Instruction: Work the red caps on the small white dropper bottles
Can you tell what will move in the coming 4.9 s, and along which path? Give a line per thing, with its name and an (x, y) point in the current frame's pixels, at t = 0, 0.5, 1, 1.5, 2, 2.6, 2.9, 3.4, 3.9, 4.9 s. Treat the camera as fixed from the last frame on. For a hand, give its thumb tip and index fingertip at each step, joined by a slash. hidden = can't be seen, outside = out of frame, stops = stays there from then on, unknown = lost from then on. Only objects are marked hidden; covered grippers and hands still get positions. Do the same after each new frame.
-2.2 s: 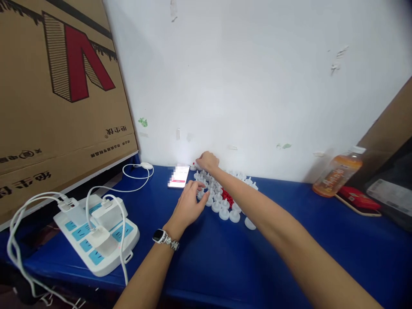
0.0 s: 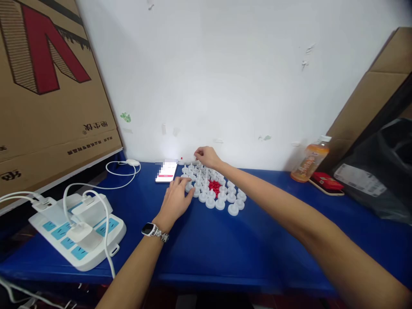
white dropper nozzle: (182, 163) (181, 161) (192, 168) (212, 180) (219, 183) (228, 187) (224, 184) (223, 175) (223, 178) (220, 184)
left hand: (194, 187)/(193, 181) (192, 187)/(195, 182) (187, 183)/(185, 183) (209, 185)/(210, 175) (201, 170)/(204, 173) (228, 192)/(226, 182) (222, 188)/(222, 178) (214, 174)/(215, 185) (217, 175)/(217, 186) (197, 166)/(199, 168)
right hand: (198, 155)/(195, 157) (186, 162)/(185, 161) unknown

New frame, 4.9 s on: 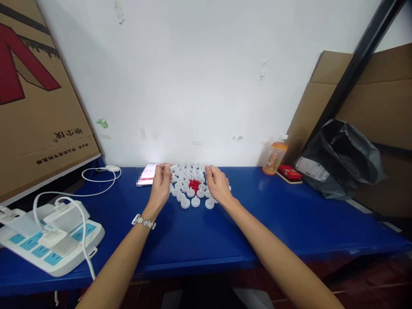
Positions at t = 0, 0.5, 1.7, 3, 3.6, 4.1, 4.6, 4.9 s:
left hand: (171, 168)/(175, 169) (194, 188)/(191, 180) (192, 195)/(191, 197) (189, 194)/(189, 196) (197, 195)/(197, 180) (200, 191)/(202, 180) (192, 188)/(194, 178) (183, 189)/(189, 182)
right hand: (204, 171)/(204, 180) (196, 180)/(194, 182) (200, 196)/(199, 198) (201, 176)/(199, 177) (200, 199)/(199, 183) (197, 198)/(196, 181) (201, 193)/(198, 182) (204, 192)/(200, 187)

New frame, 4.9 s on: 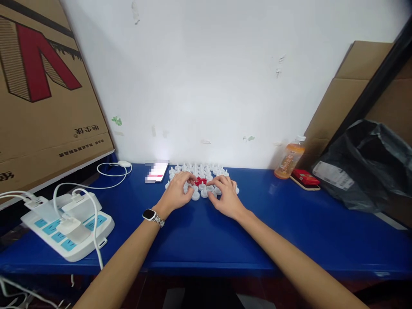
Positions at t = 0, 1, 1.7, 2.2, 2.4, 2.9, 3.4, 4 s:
white dropper nozzle: hidden (186, 180) (194, 185) (199, 187) (201, 187) (201, 185) (204, 181) (201, 162)
small red cap: hidden (197, 180) (199, 178) (203, 180) (204, 180) (204, 178) (204, 174) (200, 155)
left hand: (190, 187)/(197, 181) (191, 181)/(191, 177) (199, 187)/(200, 184) (203, 189)/(205, 186) (204, 191)/(208, 183) (205, 190)/(207, 179) (206, 187)/(207, 169) (196, 188)/(196, 185)
right hand: (211, 192)/(207, 187) (199, 180)/(199, 179) (201, 176)/(201, 177) (204, 183)/(207, 184) (206, 181)/(207, 182) (205, 179)/(205, 182) (205, 174)/(208, 182) (201, 155)/(200, 156)

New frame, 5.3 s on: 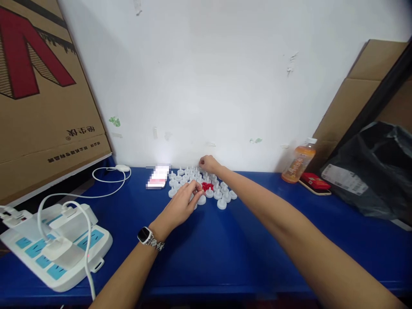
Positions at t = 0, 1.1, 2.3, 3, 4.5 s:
small red cap: hidden (209, 179) (202, 186) (205, 187) hidden
left hand: (202, 191)/(203, 194) (206, 197)/(204, 183) (209, 194)/(204, 178) (210, 194)/(204, 175) (201, 196)/(201, 200)
right hand: (202, 164)/(199, 164) (210, 179)/(209, 179) (207, 187)/(202, 187) (206, 188)/(203, 193) (194, 162)/(192, 160)

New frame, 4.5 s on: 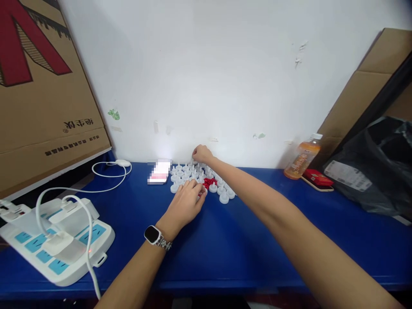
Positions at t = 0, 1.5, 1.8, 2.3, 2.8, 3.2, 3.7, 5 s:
white dropper nozzle: hidden (179, 218) (179, 218) (179, 218) (202, 203) (219, 184) (216, 191) (218, 191)
small red cap: hidden hidden hidden (217, 186) (216, 182) (231, 173) (224, 183) (218, 180)
left hand: (205, 192)/(204, 196) (201, 212)/(193, 206) (202, 211)/(192, 202) (203, 200)/(196, 197) (211, 206)/(206, 202) (226, 185)/(218, 192) (223, 194)/(217, 197) (224, 193)/(221, 179)
right hand: (196, 157)/(194, 156) (205, 200)/(201, 197) (201, 198)/(200, 198) (217, 189)/(216, 190) (219, 183)/(215, 182) (231, 174)/(231, 174) (224, 184)/(221, 185) (222, 185)/(221, 185)

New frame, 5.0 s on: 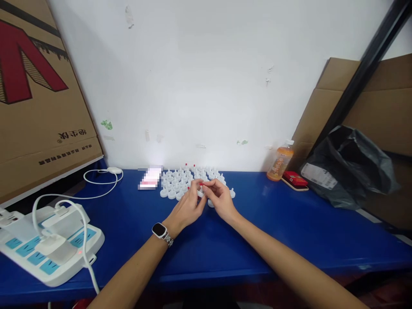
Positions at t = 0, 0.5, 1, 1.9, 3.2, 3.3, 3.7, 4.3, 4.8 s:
white dropper nozzle: (201, 192) (202, 170) (187, 169) (189, 170) stops
small red cap: (201, 183) (200, 163) (186, 162) (188, 164) stops
white dropper nozzle: hidden hidden hidden hidden (186, 186) (187, 185) (189, 192) (190, 193) (193, 190)
left hand: (207, 194)/(205, 182) (194, 191)/(192, 189) (191, 191)/(191, 194) (191, 195)/(190, 194) (190, 185)/(185, 191) (190, 186)/(185, 192) (197, 193)/(190, 197) (198, 193)/(194, 196) (199, 193)/(189, 169)
right hand: (204, 187)/(204, 187) (200, 165)/(200, 166) (188, 166)/(186, 167) (189, 166)/(189, 165) (194, 190)/(195, 189) (194, 190)/(195, 190) (197, 181)/(198, 182) (196, 182)/(195, 185) (197, 183)/(196, 187)

